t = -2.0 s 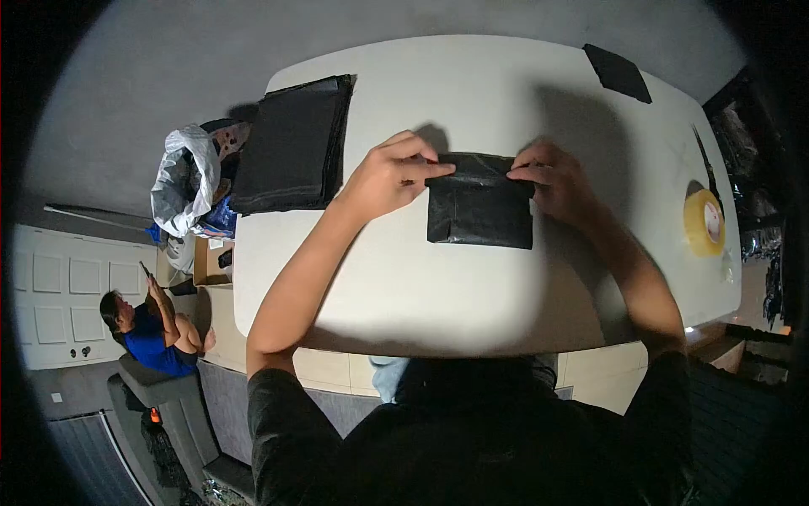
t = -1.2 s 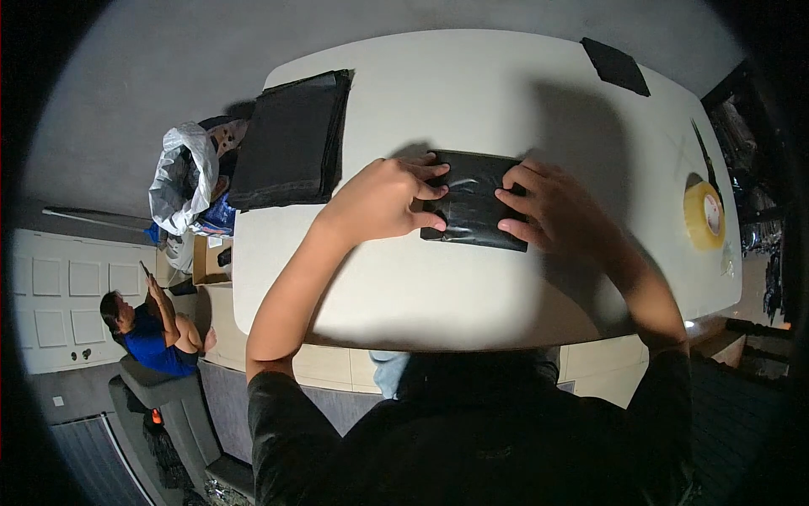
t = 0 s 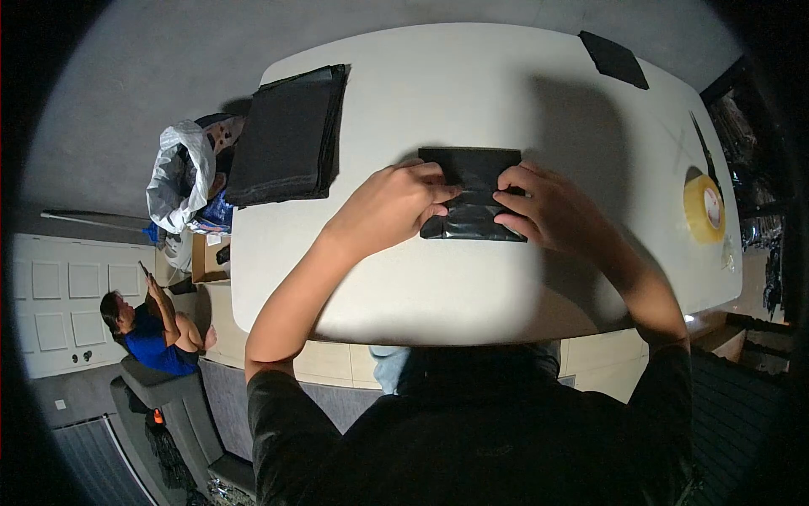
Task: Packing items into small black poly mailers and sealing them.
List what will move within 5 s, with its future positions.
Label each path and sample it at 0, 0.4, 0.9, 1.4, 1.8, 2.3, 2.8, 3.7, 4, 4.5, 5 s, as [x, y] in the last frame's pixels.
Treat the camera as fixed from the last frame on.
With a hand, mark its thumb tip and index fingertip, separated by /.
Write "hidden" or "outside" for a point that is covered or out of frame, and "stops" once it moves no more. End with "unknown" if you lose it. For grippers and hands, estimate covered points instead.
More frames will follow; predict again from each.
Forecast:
small folded black poly mailer: [471, 194] [473, 194] [471, 198] [478, 190] [459, 185] [464, 184] [430, 194] [425, 197] stops
strip of clear tape: hidden hidden hidden hidden hidden hidden hidden [325, 331] [315, 329] [311, 333] [261, 348]
left hand: [446, 214]/[455, 192] [447, 216]/[457, 194] [443, 216]/[457, 195] [444, 200]/[457, 188] [425, 196]/[436, 183] [438, 190]/[445, 174] [403, 206]/[410, 185] [403, 208]/[409, 188] [402, 209]/[409, 191] [398, 211]/[407, 191] [395, 210]/[405, 192]
right hand: [498, 223]/[502, 201] [508, 225]/[504, 197] [494, 251]/[479, 197] [485, 398]/[476, 395] [492, 364]/[485, 345] [360, 353]/[352, 337] [350, 353]/[350, 335] [319, 343]/[324, 333] [318, 335]/[320, 337] [308, 339]/[312, 341] [258, 368]/[261, 376]

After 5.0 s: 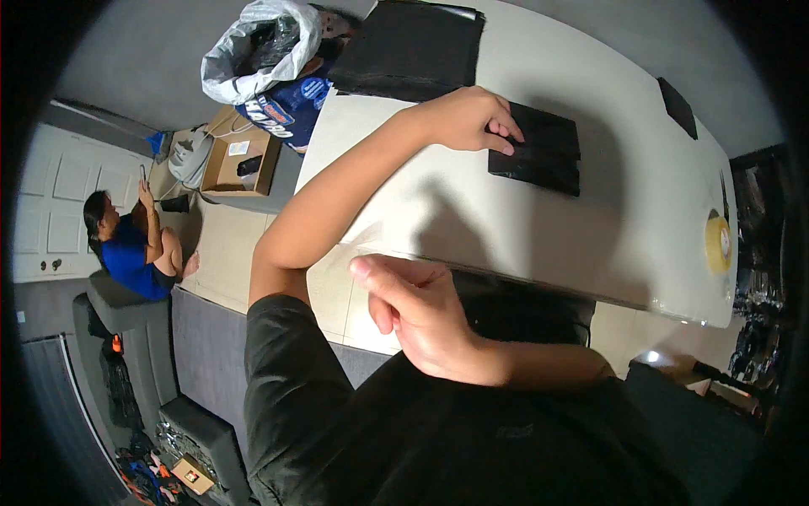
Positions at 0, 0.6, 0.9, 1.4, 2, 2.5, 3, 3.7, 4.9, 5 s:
strip of clear tape: [365, 240] [548, 132] [538, 128] [521, 138] [520, 135] [514, 132] [524, 145] [522, 150] hidden hidden
left hand: [509, 153]/[519, 140] [500, 158]/[513, 143] [499, 160]/[511, 144] [514, 153]/[503, 142] [526, 154]/[506, 139] [523, 154]/[503, 140] [520, 168]/[512, 142] [515, 178]/[511, 141] [484, 104]/[511, 84] [487, 100]/[510, 78]
right hand: [357, 266]/[346, 281] [581, 99]/[555, 138] [564, 106]/[541, 134] [541, 112]/[523, 144] [545, 117]/[522, 147] [555, 117]/[520, 142] [545, 136]/[531, 151] [533, 146]/[548, 163] [501, 209]/[527, 138] [497, 214]/[514, 146]

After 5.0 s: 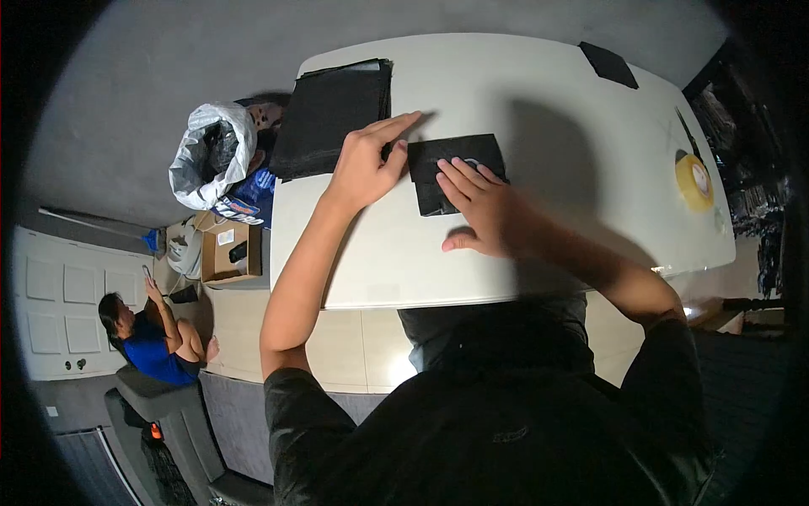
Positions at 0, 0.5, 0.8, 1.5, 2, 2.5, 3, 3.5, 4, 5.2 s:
small folded black poly mailer: [456, 175] [456, 173] [480, 131] [488, 157] [495, 164] [493, 163] [514, 127] [598, 46] [604, 62] [607, 68]
left hand: [400, 146]/[416, 116] [388, 126]/[396, 99] [366, 117]/[369, 90] [516, 165]/[484, 126] [497, 147]/[472, 115] [456, 143]/[441, 128] [484, 91]/[481, 79] [480, 86]/[487, 85] [486, 93]/[491, 94] [489, 105]/[494, 100]
right hand: [447, 244]/[445, 175] [458, 216]/[457, 172] [500, 138]/[503, 146] [472, 187]/[450, 149] [472, 177]/[457, 138] [493, 138]/[482, 116] [522, 108]/[515, 96] [616, 48]/[614, 51] [623, 71]/[631, 77] [579, 50]/[610, 57]

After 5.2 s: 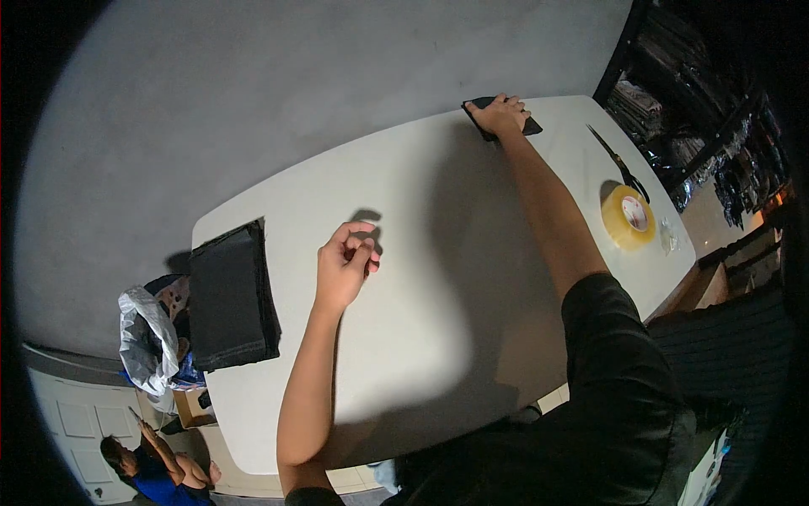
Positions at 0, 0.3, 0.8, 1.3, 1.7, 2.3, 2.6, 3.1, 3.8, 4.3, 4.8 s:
scrap of clear tape: hidden hidden hidden hidden hidden hidden hidden [602, 169] [593, 157] [593, 161] [629, 159]
right hand: [467, 106]/[504, 97] [467, 107]/[504, 97] [492, 135]/[525, 124] [485, 145]/[527, 130] [533, 174]/[572, 168] [579, 167]/[575, 155] [600, 164]/[598, 155] [595, 171]/[587, 163] [593, 161]/[591, 156] [592, 169]/[592, 160] [639, 165]/[637, 161]

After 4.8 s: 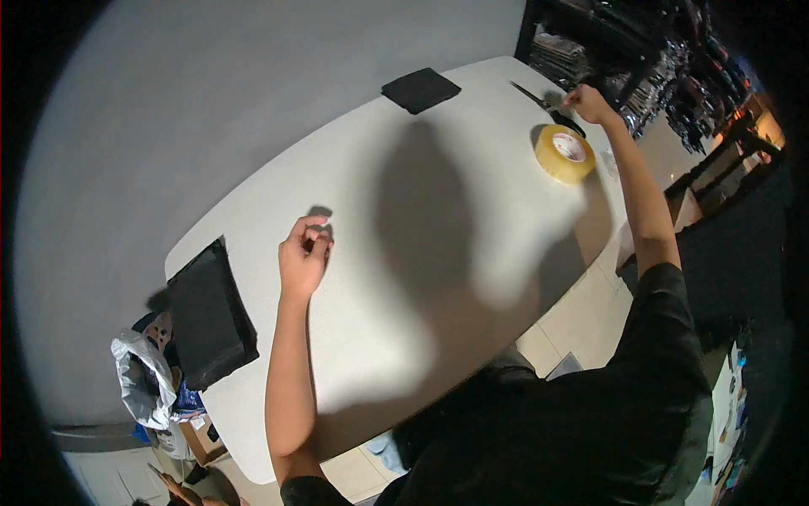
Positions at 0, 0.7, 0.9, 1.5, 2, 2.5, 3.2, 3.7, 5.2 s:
scrap of clear tape: [556, 102] [605, 154] [603, 149] [601, 126] [602, 123] [588, 143] [593, 145] [580, 143] hidden
crumpled wad of clear tape: [610, 162] [610, 162] [610, 162] [610, 162] [605, 147] [595, 151] [603, 150] [594, 145] [599, 159]
left hand: [322, 235]/[326, 223] [318, 236]/[322, 224] [318, 236]/[320, 223] [318, 236]/[321, 224] [318, 237]/[321, 225] [317, 237]/[320, 225] [358, 223]/[362, 211] [602, 203]/[593, 171] [593, 198]/[588, 166]
right hand: [567, 106]/[565, 103] [604, 167]/[609, 161] [600, 164]/[608, 155] [602, 158]/[599, 137] [603, 157]/[597, 129] [597, 165]/[595, 137] [595, 160]/[594, 144] [594, 156]/[589, 148] [610, 149]/[609, 150]

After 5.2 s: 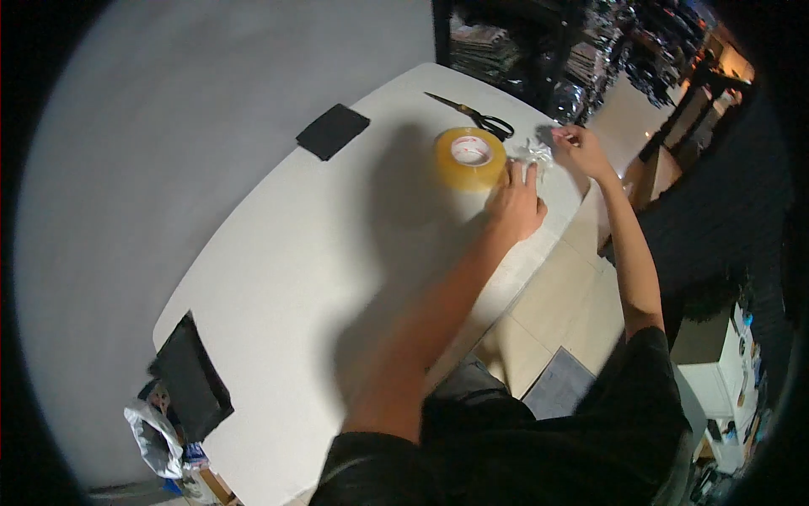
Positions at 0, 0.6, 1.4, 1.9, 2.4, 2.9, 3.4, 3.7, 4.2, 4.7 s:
left hand: [538, 199]/[526, 165] [253, 315]/[263, 307] [239, 338]/[239, 324] [208, 378]/[191, 370] [190, 340]/[185, 331] [185, 324]/[179, 325] [177, 325]/[175, 323] stops
right hand: [554, 137]/[555, 138] [441, 154]/[435, 142] [312, 246]/[302, 214] [304, 249]/[296, 215] unknown

